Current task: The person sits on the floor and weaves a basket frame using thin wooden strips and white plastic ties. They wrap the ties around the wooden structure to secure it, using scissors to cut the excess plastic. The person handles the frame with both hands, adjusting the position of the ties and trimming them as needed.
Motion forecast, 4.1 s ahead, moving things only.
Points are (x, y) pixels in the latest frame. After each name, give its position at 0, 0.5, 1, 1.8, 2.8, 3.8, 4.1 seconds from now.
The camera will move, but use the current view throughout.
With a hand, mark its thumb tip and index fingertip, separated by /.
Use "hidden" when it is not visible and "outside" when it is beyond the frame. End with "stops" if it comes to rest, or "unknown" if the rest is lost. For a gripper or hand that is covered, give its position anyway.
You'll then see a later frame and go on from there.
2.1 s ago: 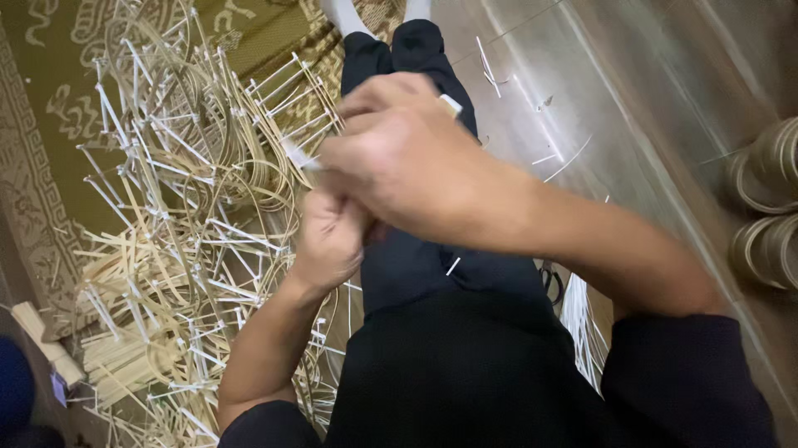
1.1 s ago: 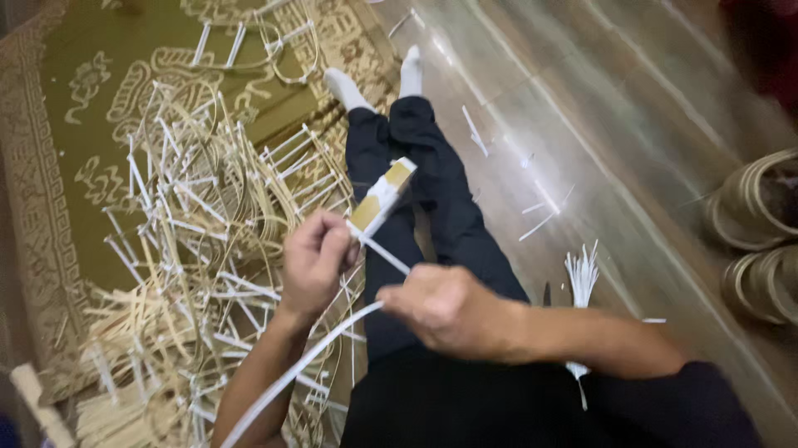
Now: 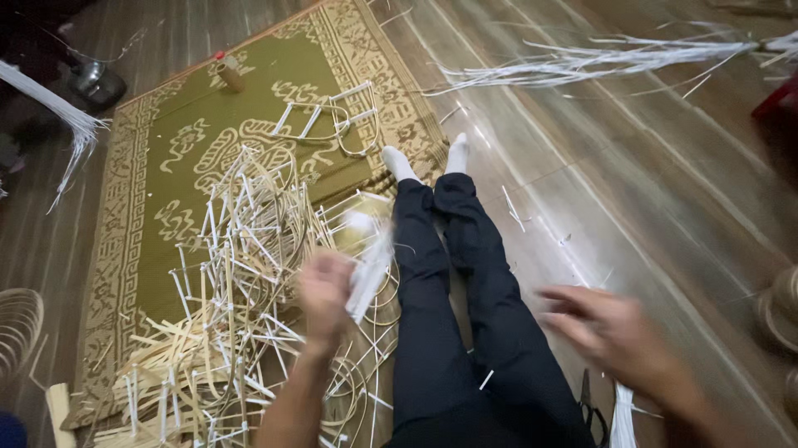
U-shaped bamboo frame with white rungs: (367, 255) (428, 273) (458, 288) (395, 260) (415, 255) (445, 274) (466, 315)
long white plastic tie: hidden (440, 313) (415, 286) (410, 366) (457, 336) (443, 303) (414, 297)
left hand: (342, 257)/(344, 271) (404, 302)/(410, 311) (423, 309)/(438, 314) (432, 294)/(435, 288) (408, 303)/(413, 309) (425, 321)/(431, 328) (426, 325)/(446, 335)
right hand: (549, 320)/(541, 295) (447, 313)/(438, 321) (425, 288)/(417, 274) (412, 328)/(406, 297) (470, 306)/(481, 313) (450, 300)/(446, 302) (412, 290)/(411, 283)

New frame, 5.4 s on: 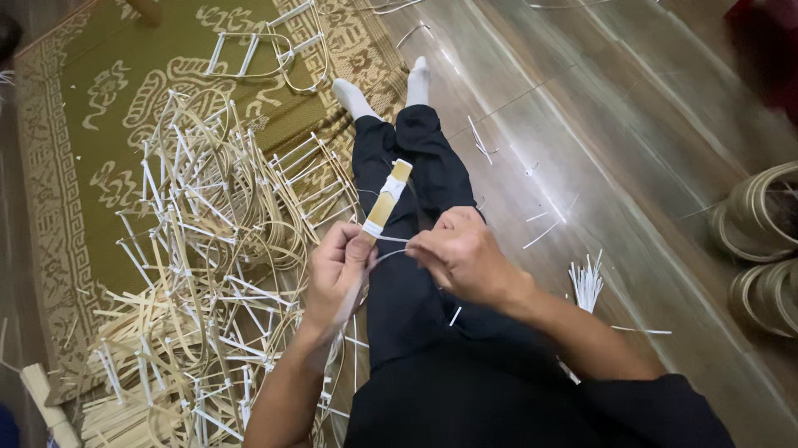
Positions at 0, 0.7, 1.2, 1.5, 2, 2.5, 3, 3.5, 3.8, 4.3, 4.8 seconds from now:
U-shaped bamboo frame with white rungs: (387, 202) (344, 218) (393, 236) (416, 245) (412, 223) (383, 241) (367, 245) (323, 253) (270, 334) (330, 336) (337, 337)
long white plastic tie: (389, 253) (388, 255) (387, 257) (355, 247) (350, 241) (381, 256) (341, 261) (399, 267) (425, 269) (461, 273) (471, 272)
left hand: (363, 235)/(370, 244) (300, 218)/(309, 231) (370, 255)/(369, 258) (380, 272)/(392, 281) (382, 259)/(402, 259) (343, 234)/(357, 246) (317, 239)/(333, 246) (242, 224)/(245, 225) (238, 246)/(247, 251) (396, 253)/(406, 245) (407, 258)/(402, 246)
right hand: (412, 258)/(415, 253) (488, 234)/(473, 225) (396, 257)/(389, 266) (345, 235)/(343, 230) (423, 290)/(420, 256) (401, 274)/(395, 266) (368, 262)/(361, 257) (400, 317)/(385, 283) (503, 222)/(488, 220) (418, 244)/(409, 235) (419, 255)/(410, 252)

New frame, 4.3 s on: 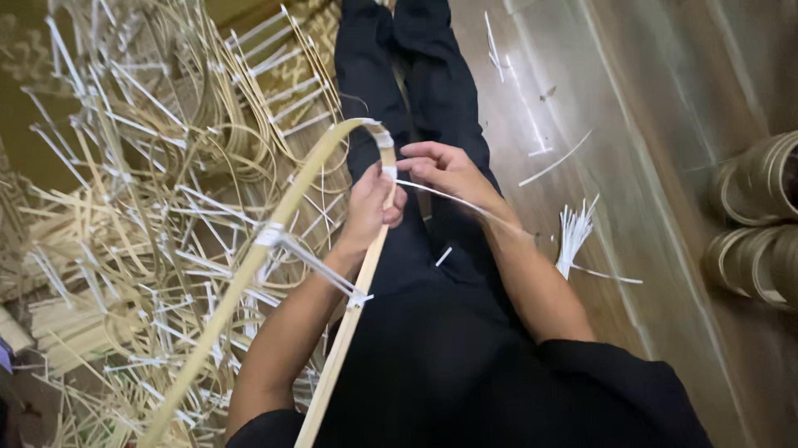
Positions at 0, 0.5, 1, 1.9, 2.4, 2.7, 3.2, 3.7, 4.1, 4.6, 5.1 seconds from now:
U-shaped bamboo frame with white rungs: (305, 268) (314, 272) (316, 268) (309, 270) (313, 274) (312, 274) (313, 276) (310, 276) (317, 277) (340, 260) (343, 273)
long white plastic tie: (461, 203) (475, 205) (454, 165) (400, 197) (401, 193) (401, 195) (400, 195) (408, 193) (377, 163) (345, 132) (354, 139)
left hand: (386, 173)/(398, 161) (400, 182)/(393, 165) (415, 200)/(415, 190) (411, 218)/(409, 213) (406, 210)/(404, 205) (410, 208)/(409, 204) (411, 208)/(409, 208) (415, 214)/(410, 208) (419, 186)/(405, 181) (314, 116)/(317, 119) (406, 172)/(398, 170)
right hand: (415, 166)/(403, 150) (415, 179)/(403, 172) (416, 186)/(406, 179) (419, 189)/(406, 178) (424, 188)/(411, 178) (421, 189)/(407, 176) (423, 191)/(409, 174) (422, 191)/(408, 176) (421, 193)/(408, 176) (423, 180)/(414, 156) (418, 183)/(409, 153)

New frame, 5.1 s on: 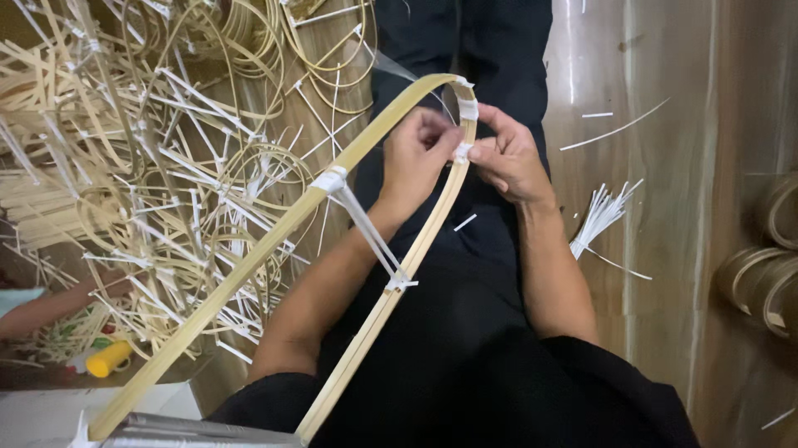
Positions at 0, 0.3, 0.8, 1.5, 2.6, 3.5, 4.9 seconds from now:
U-shaped bamboo frame with white rungs: (364, 231) (378, 226) (395, 222) (286, 84) (339, 127) (310, 93) outside
long white plastic tie: (405, 75) (443, 184) (414, 78) hidden (414, 93) (382, 118) outside
black scissors: hidden hidden hidden (565, 230) (495, 212) (389, 247) (604, 190)
left hand: (459, 129)/(450, 125) (456, 129)/(451, 127) (437, 107)/(430, 104) outside (322, 135)/(319, 126) (357, 159)/(312, 126) outside
right hand: (472, 147)/(467, 107) (473, 151)/(471, 106) (460, 144)/(454, 105) (576, 214)/(572, 219) (473, 214)/(483, 190) (367, 267)/(373, 267) (600, 175)/(591, 196)

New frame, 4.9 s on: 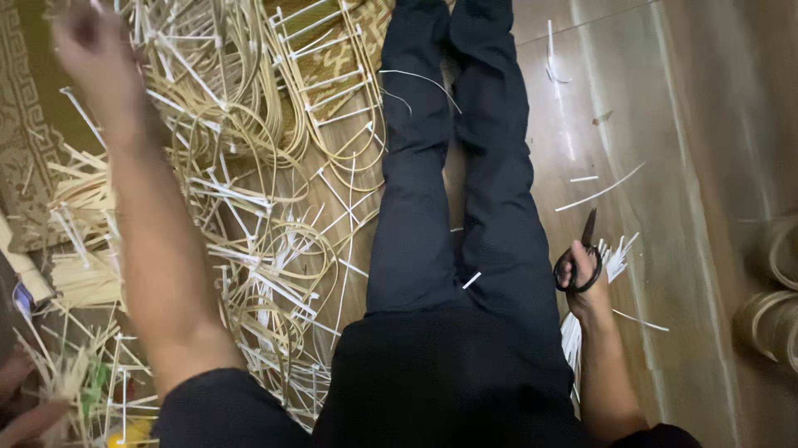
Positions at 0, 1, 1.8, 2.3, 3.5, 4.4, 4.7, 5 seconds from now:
U-shaped bamboo frame with white rungs: hidden (224, 116) (354, 162) (375, 129) (464, 155) (675, 233) (588, 140) (497, 166)
U-shaped bamboo frame with white rungs: hidden hidden hidden hidden hidden (177, 183) (165, 169) (77, 158)
short curled white tie: hidden hidden (472, 280) (601, 252) (518, 114) (518, 114) (518, 114) hidden
left hand: (129, 33)/(115, 34) (288, 169)/(286, 160) (413, 282)/(419, 271) (442, 250)/(444, 244) (412, 228)/(402, 210) (207, 232)/(199, 229) (196, 241)/(200, 240) (60, 248)/(39, 232)
right hand: (576, 242)/(572, 261) (529, 275)/(537, 270) (464, 262)/(480, 194) (572, 257)/(597, 219) (597, 308)/(588, 285) (625, 276)/(631, 244) (619, 256)/(623, 231) (627, 217)/(633, 198)

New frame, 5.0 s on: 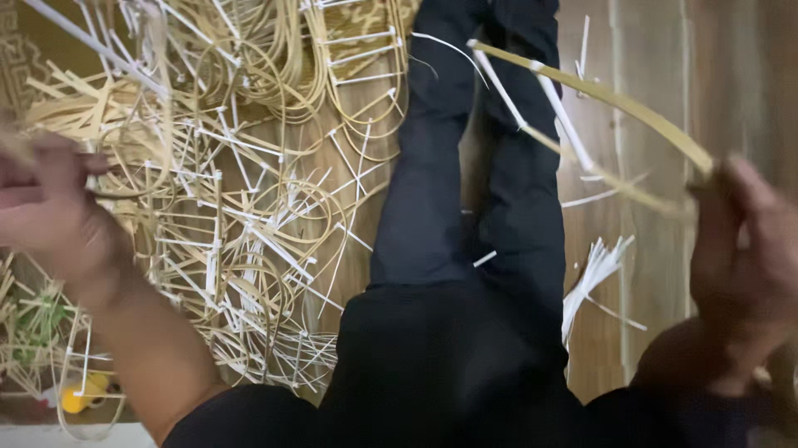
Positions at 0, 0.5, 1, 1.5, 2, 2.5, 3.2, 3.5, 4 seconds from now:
U-shaped bamboo frame with white rungs: (567, 124) (608, 175) (601, 252) (568, 146) (504, 169) (505, 169) (506, 175) (500, 172) (509, 168)
U-shaped bamboo frame with white rungs: (94, 56) (423, 90) (597, 224) (565, 115) (506, 162) (505, 162) (508, 162) (501, 160) (512, 156)
left hand: (68, 159)/(46, 137) (300, 49)/(311, 6) (623, 158)/(610, 159) (573, 121)/(539, 151) (504, 154)/(484, 173) (486, 160)/(467, 177) (491, 178)/(469, 187) (485, 172)/(464, 181) (493, 167)/(477, 177)
right hand: (701, 187)/(717, 167) (595, 247)/(597, 219) (624, 158)/(636, 139) (611, 156)/(606, 140) (525, 160)/(522, 149) (535, 167)/(534, 158) (528, 183)/(528, 174) (532, 172)/(527, 164) (524, 189)/(518, 167)

